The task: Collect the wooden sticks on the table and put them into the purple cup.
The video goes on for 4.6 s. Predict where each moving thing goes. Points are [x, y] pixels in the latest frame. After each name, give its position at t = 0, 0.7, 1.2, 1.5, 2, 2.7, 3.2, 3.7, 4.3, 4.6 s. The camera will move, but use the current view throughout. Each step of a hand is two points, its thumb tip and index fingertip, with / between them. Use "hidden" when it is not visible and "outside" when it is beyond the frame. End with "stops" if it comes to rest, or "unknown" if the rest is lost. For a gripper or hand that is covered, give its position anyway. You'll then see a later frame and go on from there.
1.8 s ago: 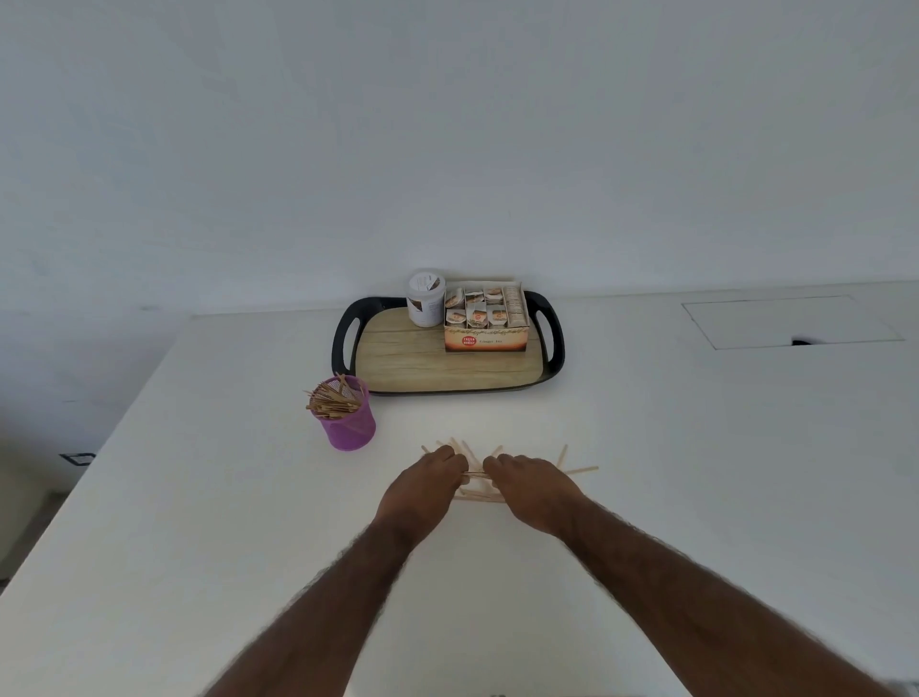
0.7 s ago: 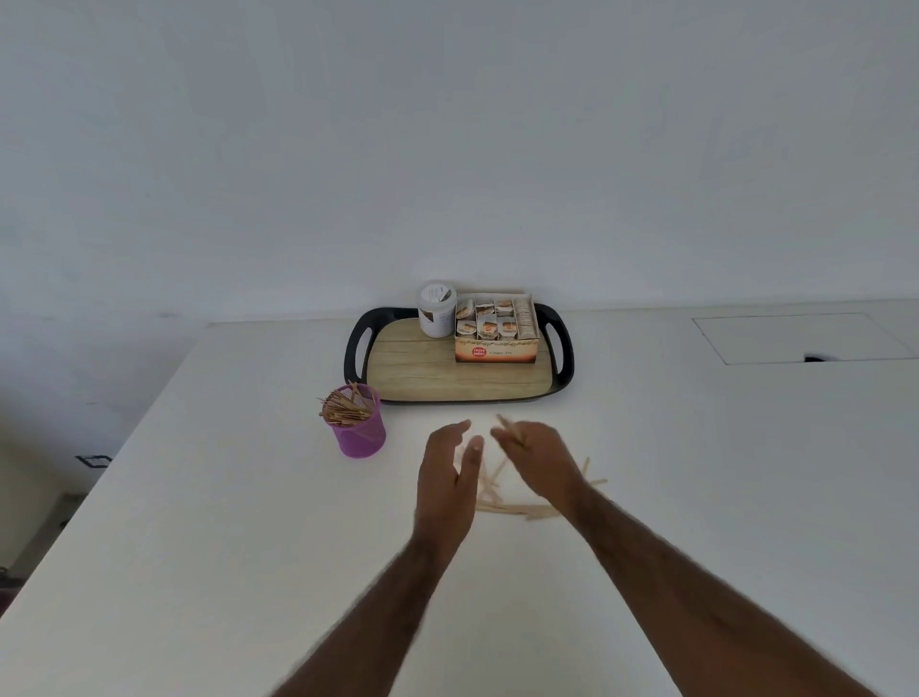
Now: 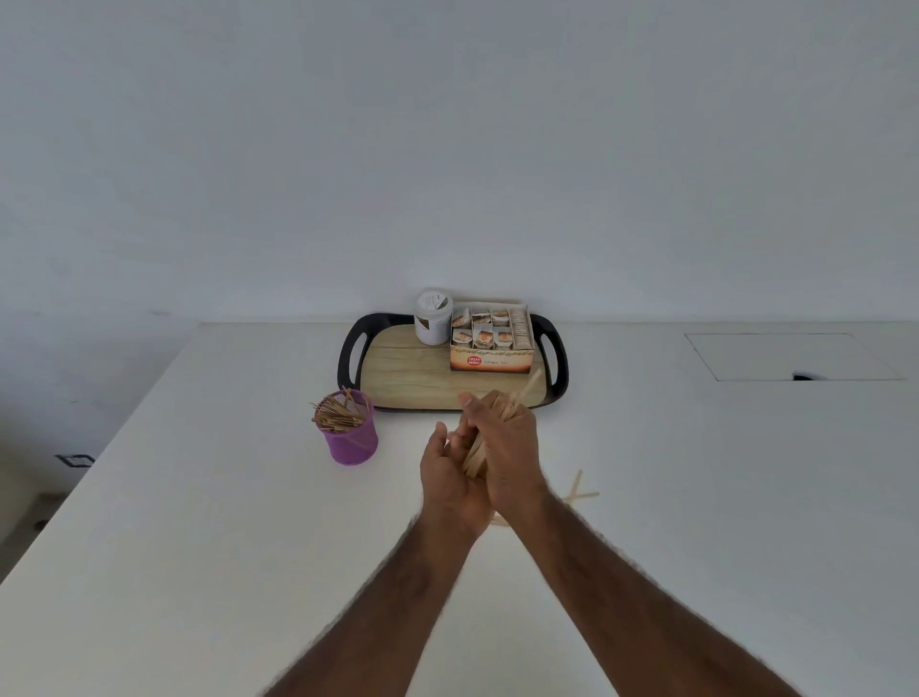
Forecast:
bunch of wooden sticks: [488, 435] [496, 432] [483, 452] [488, 457] [491, 451] [490, 458] [496, 461] [479, 463] [471, 467] [425, 397]
left hand: [451, 425]/[490, 410] [474, 421]/[509, 425] [466, 426]/[482, 464] [468, 422]/[473, 469] [468, 422]/[486, 457] [472, 431]/[484, 468] [476, 430]/[483, 474] [459, 437]/[469, 478] [413, 452]/[431, 485] [405, 502]/[384, 473]
right hand: [458, 395]/[468, 423] [474, 407]/[463, 421] [490, 406]/[484, 434] [495, 426]/[505, 458] [516, 418]/[516, 455] [510, 418]/[513, 453] [524, 445]/[514, 458] [505, 454]/[497, 449] [504, 452]/[495, 447] [446, 378]/[435, 381]

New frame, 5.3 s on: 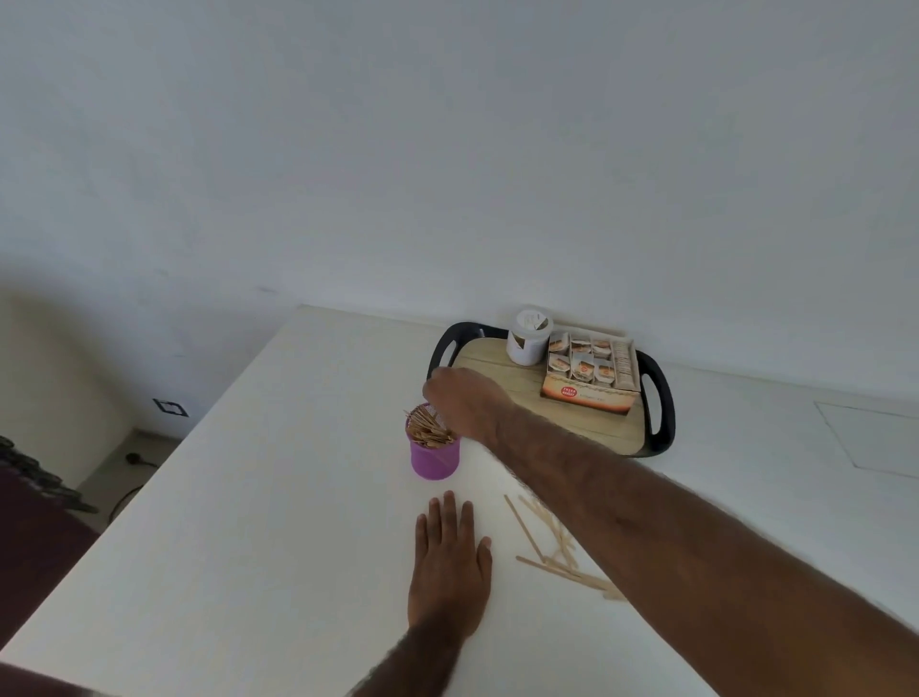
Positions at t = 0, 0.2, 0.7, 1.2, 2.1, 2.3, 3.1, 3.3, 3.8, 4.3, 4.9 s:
bunch of wooden sticks: [561, 556] [561, 556] [561, 556] [574, 558] [558, 558] [572, 572] [579, 593] [576, 587] [561, 580] [559, 571] [556, 566]
left hand: [485, 535]/[465, 495] [483, 535]/[466, 493] [482, 537]/[465, 497] [558, 559]/[512, 500] [581, 591]/[553, 527] [573, 576]/[553, 535] [605, 614]/[568, 552] [588, 584]/[557, 551] [581, 605]/[567, 547] [582, 577]/[581, 576] [564, 574]/[561, 572]
right hand: [452, 398]/[446, 401] [437, 407]/[435, 411] [530, 394]/[519, 396] [703, 561]/[700, 557] [598, 532]/[554, 500] [606, 533]/[588, 531] [612, 559]/[604, 552] [617, 568]/[619, 562] [622, 608]/[620, 600] [598, 579]/[601, 588] [595, 583]/[595, 591]

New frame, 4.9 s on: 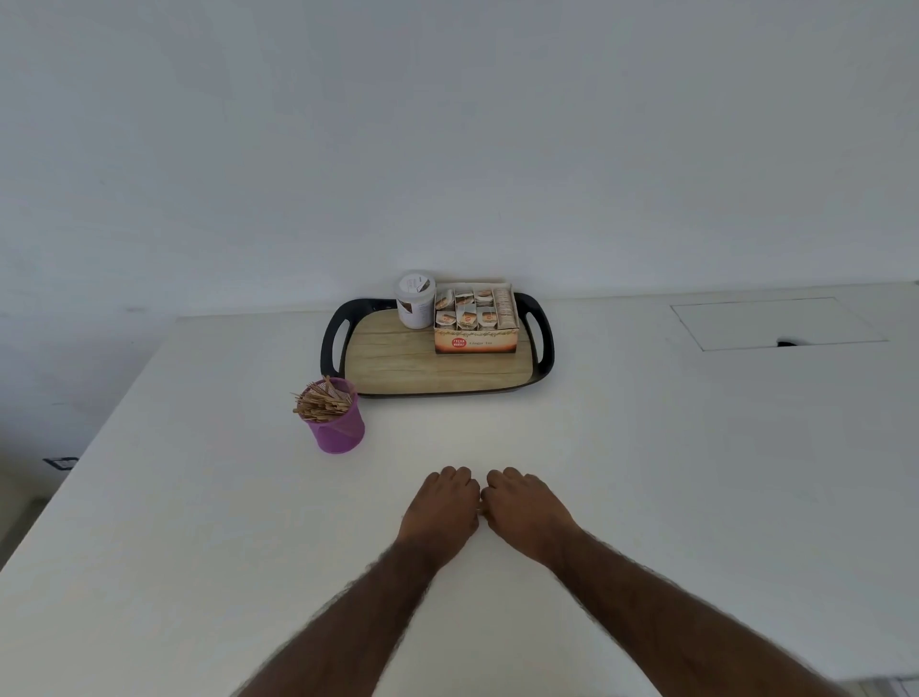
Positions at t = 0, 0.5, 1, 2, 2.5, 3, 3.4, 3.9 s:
bunch of wooden sticks: [481, 502] [481, 489] [484, 492] [471, 479] [461, 473] [479, 417] stops
left hand: [467, 500]/[467, 499] [468, 494]/[468, 491] [475, 490]/[473, 493] [410, 400]/[445, 435] [412, 401]/[463, 421] [418, 408]/[481, 397] [468, 407]/[495, 421] [456, 396]/[470, 432]
right hand: [494, 500]/[497, 507] [506, 503]/[493, 501] [502, 502]/[495, 495] [483, 479]/[495, 487] [457, 457]/[473, 478] [458, 380]/[461, 407] [475, 382]/[460, 376] [507, 398]/[496, 424]

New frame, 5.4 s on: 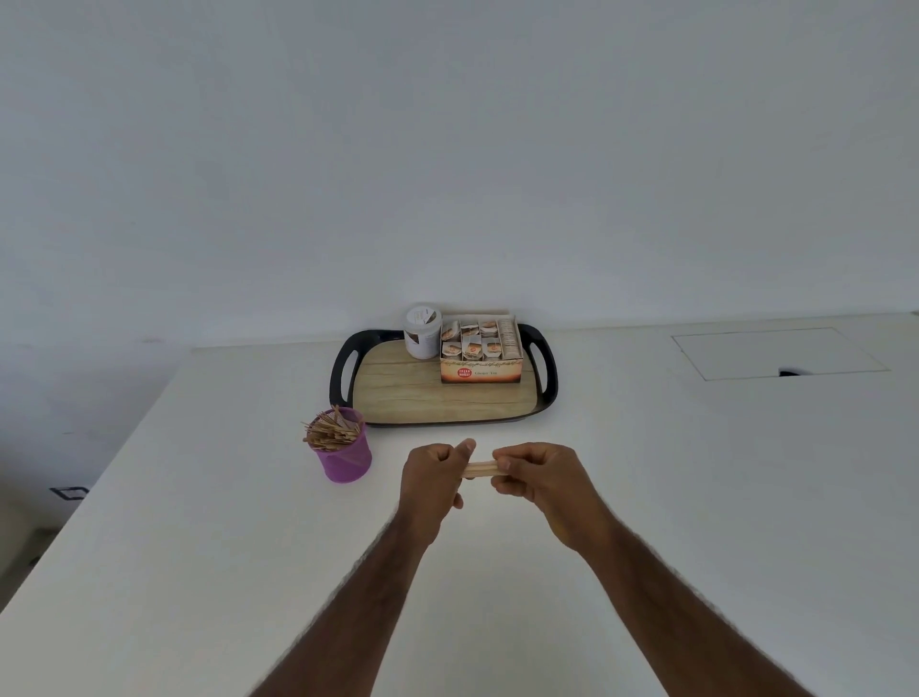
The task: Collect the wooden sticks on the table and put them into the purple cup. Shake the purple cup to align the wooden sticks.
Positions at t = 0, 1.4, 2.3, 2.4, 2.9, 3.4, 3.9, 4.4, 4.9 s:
bunch of wooden sticks: [482, 469] [339, 409] hidden hidden hidden hidden hidden hidden hidden
purple cup: [342, 446] [342, 446] [342, 446] [342, 446] [342, 446] [342, 446] [346, 438] [393, 451] [419, 435]
left hand: [470, 441]/[466, 476] [427, 530]/[402, 489] [423, 529]/[404, 495] [423, 529]/[403, 492] [424, 544]/[404, 499] [350, 538]/[312, 490] [358, 464]/[341, 427] [407, 483]/[390, 434] [429, 476]/[407, 422]
right hand: [501, 462]/[493, 458] [353, 379]/[342, 375] [334, 379]/[326, 389] [360, 377]/[352, 386] [475, 543]/[475, 504] [386, 531]/[412, 485] [323, 479]/[349, 428] [369, 476]/[395, 425] [399, 472]/[422, 418]

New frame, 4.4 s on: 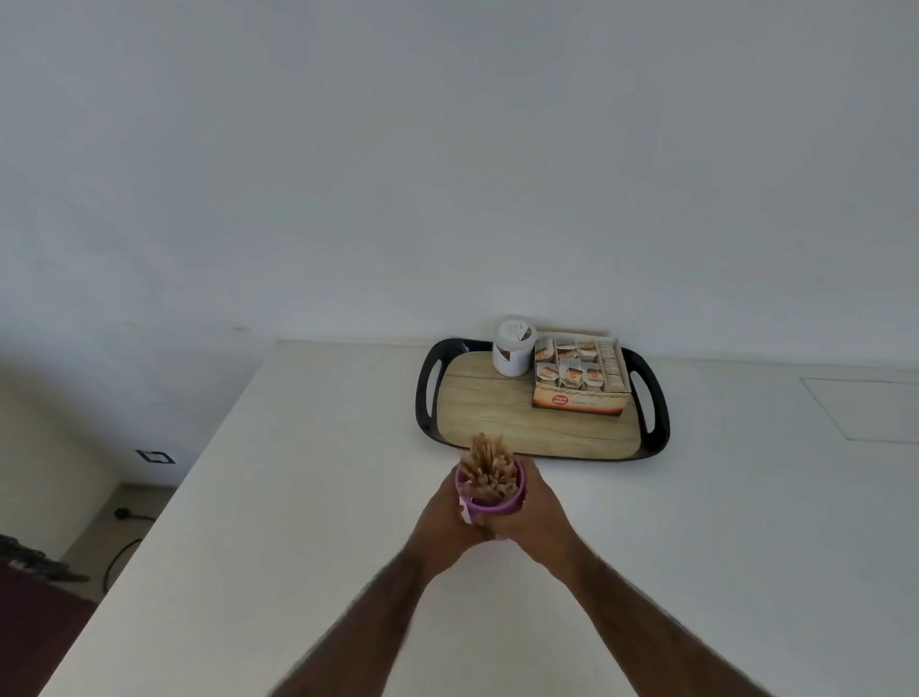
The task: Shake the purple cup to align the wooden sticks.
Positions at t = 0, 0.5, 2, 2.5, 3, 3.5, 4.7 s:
purple cup: [490, 489] [522, 477] [538, 497] [546, 493] [542, 503] [544, 504] [531, 506]
left hand: [509, 532]/[489, 471] [539, 532]/[513, 464] [543, 560]/[511, 479] [552, 563]/[510, 469] [547, 568]/[500, 470] [554, 576]/[524, 481] [554, 562]/[529, 485]
right hand: [470, 521]/[496, 461] [503, 520]/[529, 459] [519, 524]/[550, 467] [512, 527]/[545, 473] [513, 539]/[549, 485] [512, 540]/[544, 485] [507, 554]/[533, 486]

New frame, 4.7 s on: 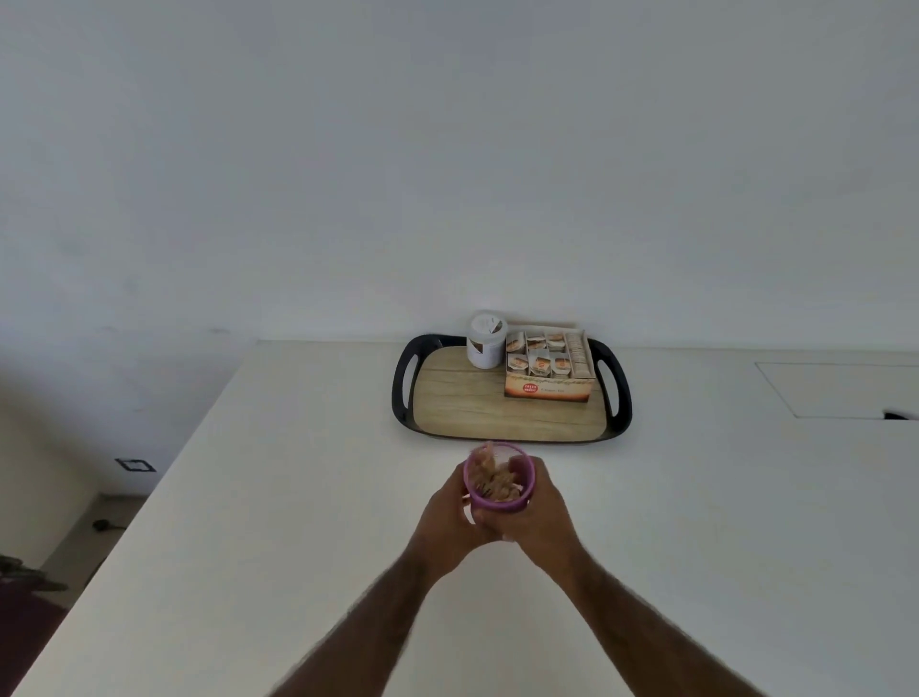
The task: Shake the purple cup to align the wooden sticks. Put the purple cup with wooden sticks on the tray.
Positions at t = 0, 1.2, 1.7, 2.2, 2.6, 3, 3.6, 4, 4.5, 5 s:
purple cup: [498, 483] [490, 490] [492, 479] [498, 469] [489, 485] [493, 472] [500, 464] [492, 471] [486, 468] [469, 410]
left hand: [518, 530]/[495, 462] [505, 522]/[484, 467] [518, 524]/[487, 453] [516, 517]/[487, 449] [506, 524]/[486, 465] [504, 509]/[484, 453] [514, 510]/[490, 448] [511, 510]/[489, 444] [487, 497]/[473, 440] [460, 426]/[454, 391]
right hand: [473, 525]/[500, 464] [475, 527]/[489, 466] [471, 508]/[502, 453] [475, 503]/[496, 446] [479, 530]/[487, 463] [470, 508]/[497, 452] [469, 501]/[496, 445] [478, 512]/[494, 450] [479, 496]/[489, 438] [454, 424]/[479, 387]

